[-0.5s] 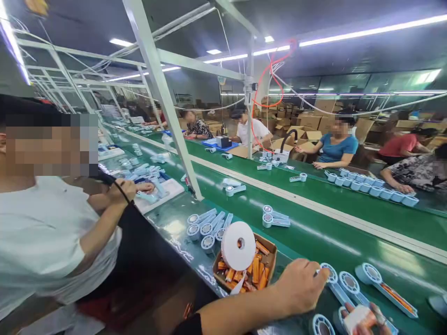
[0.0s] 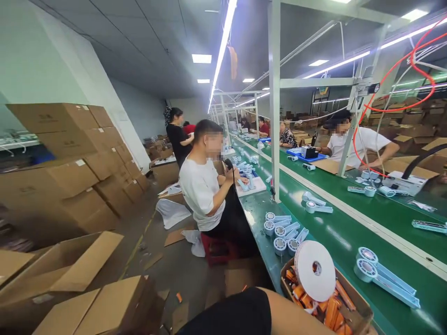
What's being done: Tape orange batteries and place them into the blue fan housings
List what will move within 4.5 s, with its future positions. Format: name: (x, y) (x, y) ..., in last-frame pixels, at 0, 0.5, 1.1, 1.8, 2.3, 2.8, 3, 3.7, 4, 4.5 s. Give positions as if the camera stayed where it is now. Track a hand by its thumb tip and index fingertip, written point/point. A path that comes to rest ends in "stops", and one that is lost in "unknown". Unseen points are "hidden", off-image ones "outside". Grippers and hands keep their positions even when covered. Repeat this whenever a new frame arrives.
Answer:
white tape roll: (315, 270) (315, 270) (315, 270) (315, 270) (315, 270) (315, 270) (319, 274) (295, 266) (284, 262) (284, 267)
orange battery: hidden hidden hidden hidden hidden hidden hidden (329, 302) (358, 300) (319, 295)

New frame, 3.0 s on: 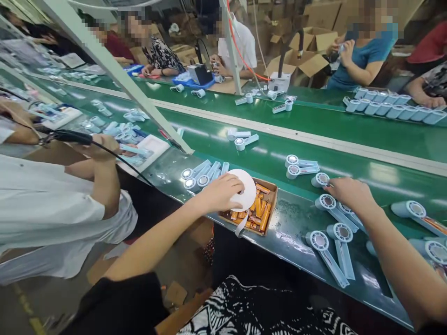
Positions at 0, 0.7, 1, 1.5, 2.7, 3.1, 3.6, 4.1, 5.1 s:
white tape roll: (240, 190) (222, 198) (212, 202) (212, 207) (232, 211) (235, 197) stops
blue fan housing: (324, 181) (400, 203) stops
orange battery: hidden (249, 198) (260, 185) (229, 206) (281, 183) (272, 211) (277, 217) (298, 224) (373, 252)
pair of blue fan housings: (300, 167) (300, 167) (300, 167) (300, 167) (300, 167) (300, 167) (300, 167) (300, 167) (354, 183)
left hand: (247, 202)/(249, 191) (226, 221)/(225, 200) (215, 224)/(215, 204) (216, 234)/(213, 210) (235, 226)/(235, 210) (240, 207)/(242, 196) (273, 221)/(279, 215) (289, 214)/(293, 208) (353, 197)/(358, 181)
right hand: (320, 184)/(323, 186) (242, 213)/(244, 187) (263, 193)/(257, 181) (232, 217)/(233, 214) (297, 180)/(295, 175) (270, 214)/(273, 200) (272, 222)/(276, 208) (288, 223)/(288, 213) (351, 260)/(347, 241)

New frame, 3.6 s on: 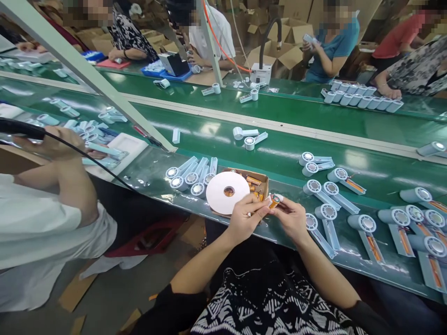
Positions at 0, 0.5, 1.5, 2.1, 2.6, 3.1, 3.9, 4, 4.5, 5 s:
white tape roll: (228, 193) (228, 193) (228, 193) (228, 193) (228, 193) (228, 193) (228, 193) (228, 193) (222, 197) (198, 187)
orange battery: (274, 202) (284, 206) (330, 234) (343, 232) (349, 238) (294, 150) (304, 158) (305, 159) (310, 163) (310, 163)
pair of blue fan housings: (314, 164) (314, 164) (338, 167) (301, 203) (286, 200) stops
blue fan housing: (254, 141) (254, 141) (254, 141) (254, 141) (285, 144) (284, 152) (287, 156) (290, 151) (300, 158) (300, 158)
left hand: (268, 209)/(273, 203) (283, 199)/(286, 195) (336, 180)/(339, 166) (281, 216)/(295, 205) (276, 156)/(275, 150) (281, 160)/(280, 156) (295, 152)/(292, 148) (285, 155)/(284, 151) (225, 222)/(228, 201) (209, 209)/(204, 192)
right hand: (267, 210)/(270, 197) (282, 209)/(281, 200) (337, 234)/(333, 219) (361, 241)/(355, 222) (356, 235)/(355, 223) (291, 151)/(293, 149) (288, 160)/(287, 159) (290, 158)/(288, 159) (242, 214)/(254, 217) (240, 221)/(247, 221)

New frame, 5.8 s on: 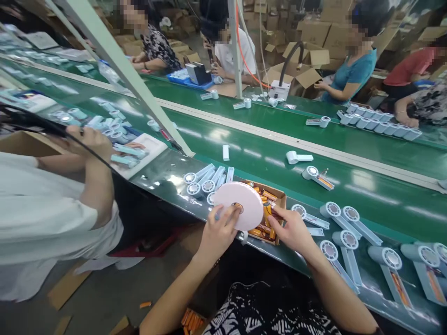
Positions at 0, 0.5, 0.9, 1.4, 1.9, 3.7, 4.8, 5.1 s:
white tape roll: (238, 206) (256, 212) (251, 203) (253, 206) (253, 206) (253, 206) (217, 194) (229, 201)
orange battery: (270, 212) (283, 201) (349, 221) outside (401, 204) hidden (321, 196) (321, 196)
blue fan housing: (298, 157) (298, 157) (298, 157) (311, 161) (299, 174) (319, 181) (315, 188) (315, 188)
left hand: (232, 222)/(239, 209) (274, 236)/(264, 214) (265, 218)/(257, 202) (324, 168)/(321, 161) (292, 176)/(294, 175) (274, 196)/(278, 188) (232, 216)/(220, 198) (240, 223)/(230, 205)
right hand: (267, 217)/(268, 223) (281, 201)/(288, 198) unknown

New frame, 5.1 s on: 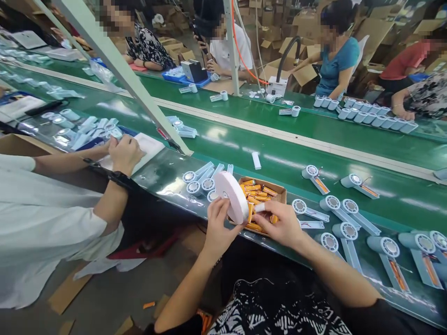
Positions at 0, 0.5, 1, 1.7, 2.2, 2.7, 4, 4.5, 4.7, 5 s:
white tape roll: (230, 196) (225, 197) (228, 200) (242, 219) (257, 240) (257, 241) (270, 247) (254, 254) (213, 257) (226, 248)
right hand: (254, 214)/(255, 216) (258, 216)/(259, 224) (260, 217)/(262, 225) (272, 232)/(275, 205) (286, 237)/(294, 212) (304, 238)/(304, 240) (302, 242)/(303, 245) (315, 225)/(317, 232) (304, 232)/(306, 239) (280, 215)/(277, 212)

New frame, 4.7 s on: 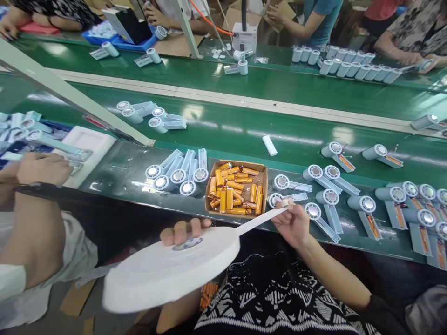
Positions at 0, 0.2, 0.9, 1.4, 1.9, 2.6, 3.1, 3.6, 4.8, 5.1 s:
white tape roll: (175, 268) (194, 251) (228, 221) (232, 221) (235, 210) (221, 190) (221, 189) (221, 189) (201, 201) (198, 201)
orange battery: hidden hidden (254, 183) (260, 202) (277, 192) (327, 179) (288, 152) (268, 138) (259, 143) (259, 143)
blue fan housing: (166, 124) (166, 124) (166, 124) (166, 124) (166, 124) (166, 124) (210, 132) (233, 137) (250, 141) (250, 141)
right hand: (285, 210)/(288, 215) (260, 196)/(258, 193) (245, 188)/(246, 179) (253, 210)/(263, 210) (270, 200)/(275, 190) (321, 192)/(343, 169) unknown

